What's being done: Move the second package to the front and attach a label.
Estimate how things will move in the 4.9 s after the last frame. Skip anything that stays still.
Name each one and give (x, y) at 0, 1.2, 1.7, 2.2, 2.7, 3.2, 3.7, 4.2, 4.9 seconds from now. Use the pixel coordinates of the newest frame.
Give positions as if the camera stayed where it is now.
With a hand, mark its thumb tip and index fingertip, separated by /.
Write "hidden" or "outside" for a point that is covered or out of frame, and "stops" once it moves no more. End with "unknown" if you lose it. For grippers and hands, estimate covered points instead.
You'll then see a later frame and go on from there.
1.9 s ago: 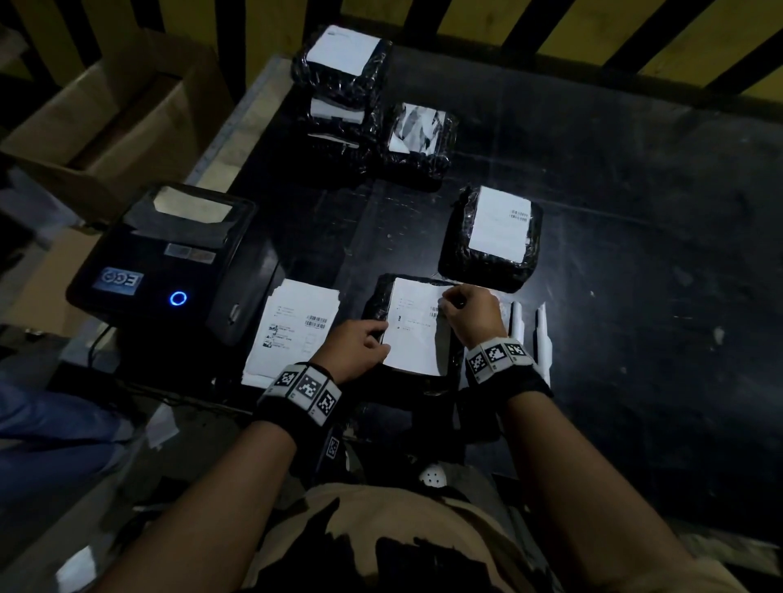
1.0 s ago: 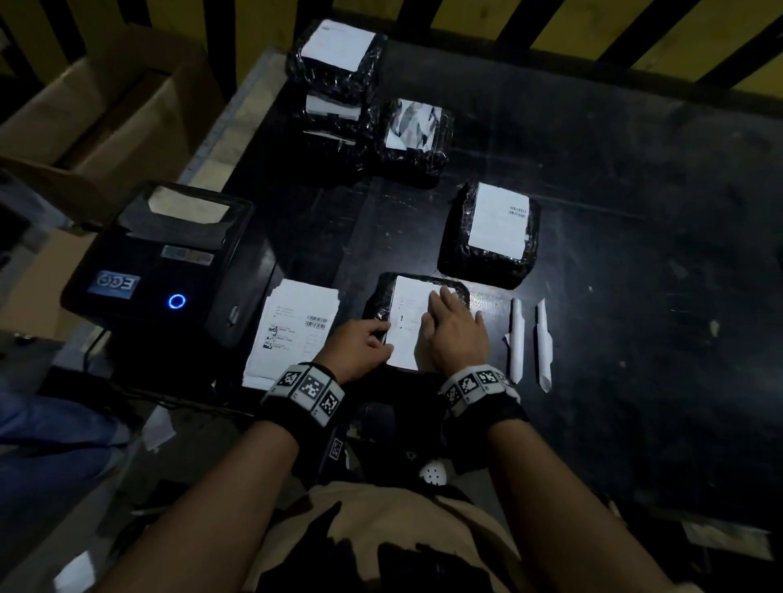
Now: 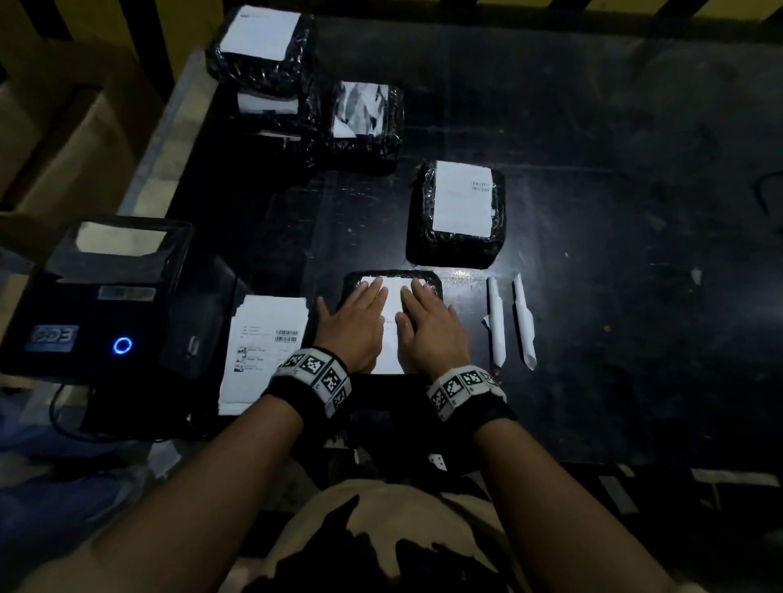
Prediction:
black plastic-wrapped package: (390, 326) (390, 326) (390, 326) (390, 326) (390, 326) (391, 330) (389, 328) (375, 310) hidden
white shipping label: (391, 324) (389, 326) (389, 326) (389, 326) (389, 326) (391, 326) (387, 323) (369, 307) hidden
left hand: (380, 316)/(384, 285) (380, 317)/(382, 288) (379, 346)/(383, 313) (377, 351)/(383, 320) (382, 367)/(378, 337) (360, 369)/(356, 332) (348, 349)/(337, 319) (315, 342)/(316, 315) unknown
right hand: (402, 312)/(407, 284) (403, 332)/(406, 306) (412, 333)/(416, 307) (414, 357)/(420, 332) (412, 365)/(422, 345) (427, 369)/(432, 349) (408, 342)/(413, 353) (396, 330)/(411, 326) unknown

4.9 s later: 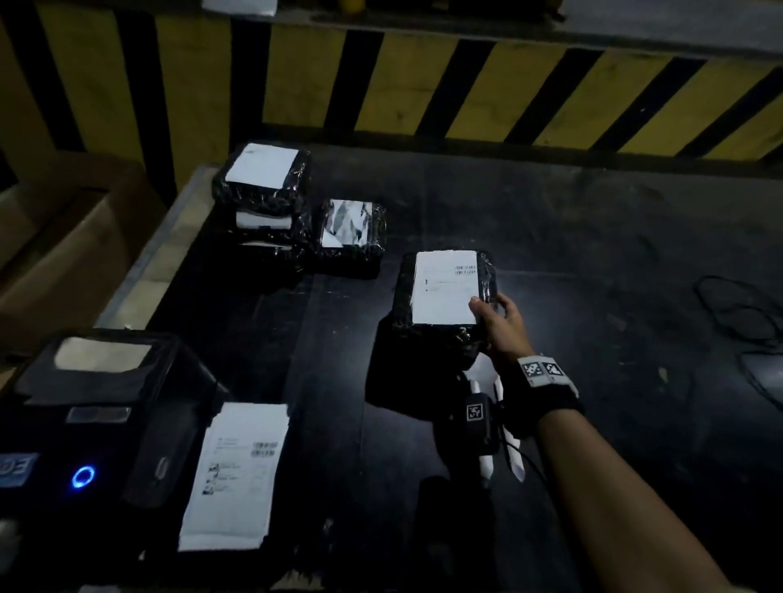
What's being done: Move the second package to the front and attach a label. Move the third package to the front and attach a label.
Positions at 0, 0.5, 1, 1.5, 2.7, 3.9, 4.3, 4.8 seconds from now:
black wrapped package with torn label remnants: (350, 230) (350, 230) (350, 230) hidden hidden hidden hidden (380, 427)

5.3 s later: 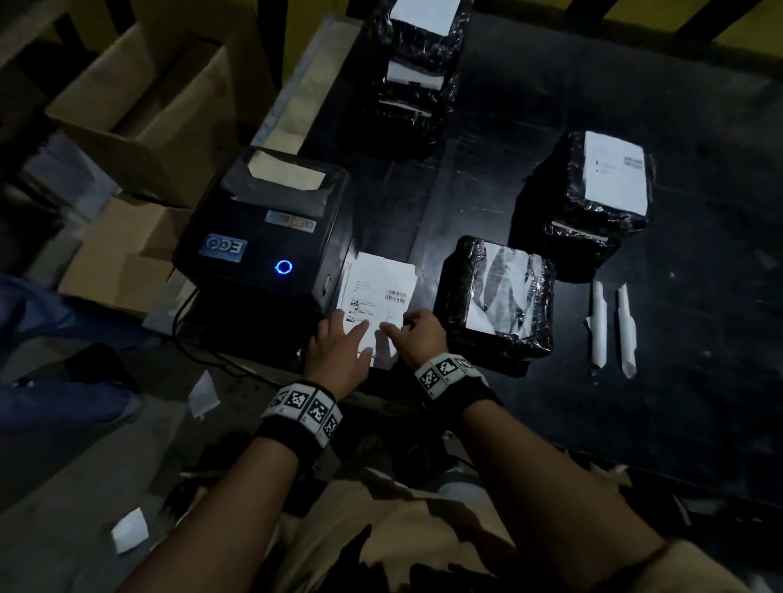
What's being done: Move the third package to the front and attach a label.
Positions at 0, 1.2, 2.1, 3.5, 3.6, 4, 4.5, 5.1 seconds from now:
white shipping label: (374, 308) (437, 271) (528, 254) (538, 258) (539, 259) (536, 261) (556, 238) (564, 223)
left hand: (369, 345)/(367, 318) (404, 294)/(401, 258) (585, 264)/(584, 238) (582, 239)/(593, 230) (580, 241)/(592, 230) (591, 243)/(591, 240) (564, 211)/(569, 222) (550, 200)/(560, 211)
right hand: (383, 323)/(403, 320) (459, 289)/(452, 278) (592, 231)/(580, 232) (593, 238)/(578, 239) (593, 239)/(580, 240) (588, 244)/(585, 248) (593, 246)/(588, 253) (614, 242)/(603, 247)

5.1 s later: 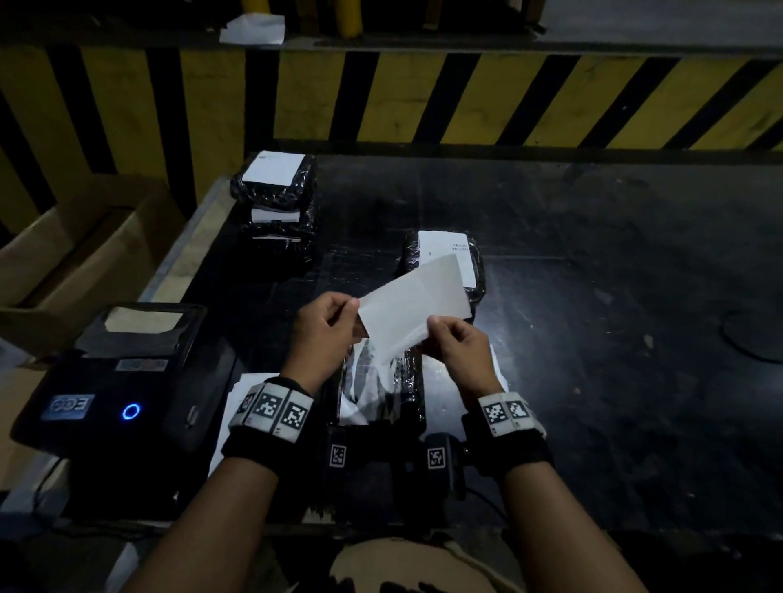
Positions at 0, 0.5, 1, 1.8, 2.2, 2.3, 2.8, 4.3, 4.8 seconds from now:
white shipping label: (412, 307) (391, 311) (345, 293) (387, 315) (373, 311) (380, 311) (375, 359) (369, 379) (367, 369)
white label backing paper: (422, 312) (472, 326) (512, 318) hidden hidden hidden hidden (466, 365) (466, 365)
left hand: (354, 301)/(361, 309) (333, 287)/(340, 297) (325, 284)/(330, 290) (365, 329)/(368, 330) (364, 363)/(333, 315) (357, 364)/(323, 318) (338, 384)/(339, 375) (339, 406)/(335, 401) (339, 401)/(335, 388)
right hand: (429, 320)/(424, 325) (512, 330)/(506, 337) (532, 333)/(525, 336) (405, 279)/(402, 295) (420, 276)/(412, 286) (420, 274)/(413, 282) (408, 316)/(400, 326) (391, 336)/(391, 338) (391, 329)/(394, 321)

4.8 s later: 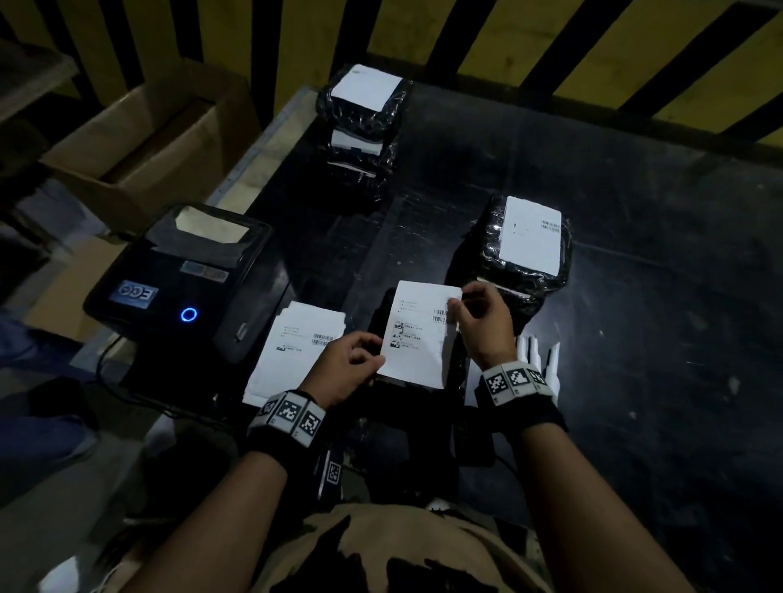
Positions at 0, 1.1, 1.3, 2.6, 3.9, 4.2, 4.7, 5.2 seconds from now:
left hand: (383, 358)/(382, 344) (381, 364)/(381, 350) (383, 365)/(382, 351) (386, 368)/(386, 330) (411, 328)/(416, 302) (404, 344)/(412, 318) (407, 375)/(403, 329) (390, 379)/(397, 334)
right hand: (455, 299)/(461, 292) (448, 320)/(448, 314) (442, 323)/(442, 319) (415, 343)/(422, 315) (443, 334)/(450, 313) (428, 332)/(430, 309) (427, 375)/(437, 352) (427, 390)/(444, 362)

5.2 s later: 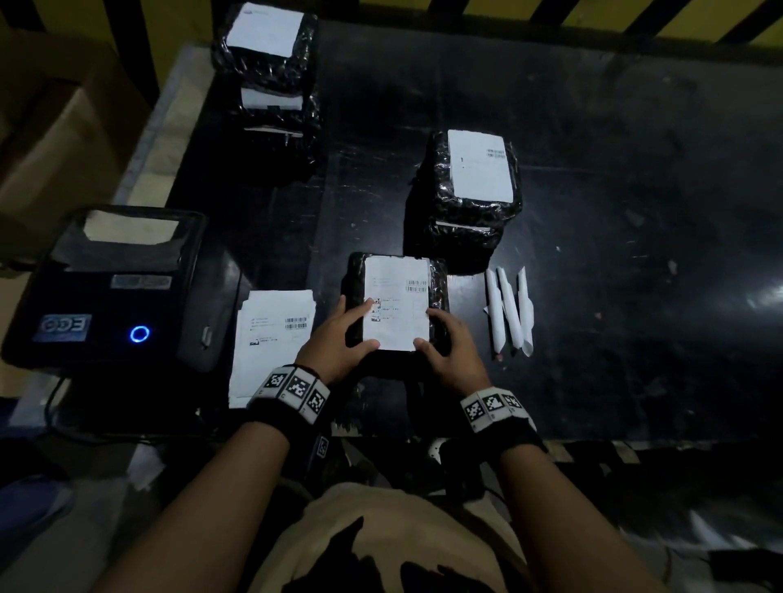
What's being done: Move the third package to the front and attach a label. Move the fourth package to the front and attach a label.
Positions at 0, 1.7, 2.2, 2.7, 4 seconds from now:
black wrapped package with torn label remnants: (396, 309) hidden hidden hidden (495, 143)
white shipping label: (396, 303) hidden hidden hidden (496, 134)

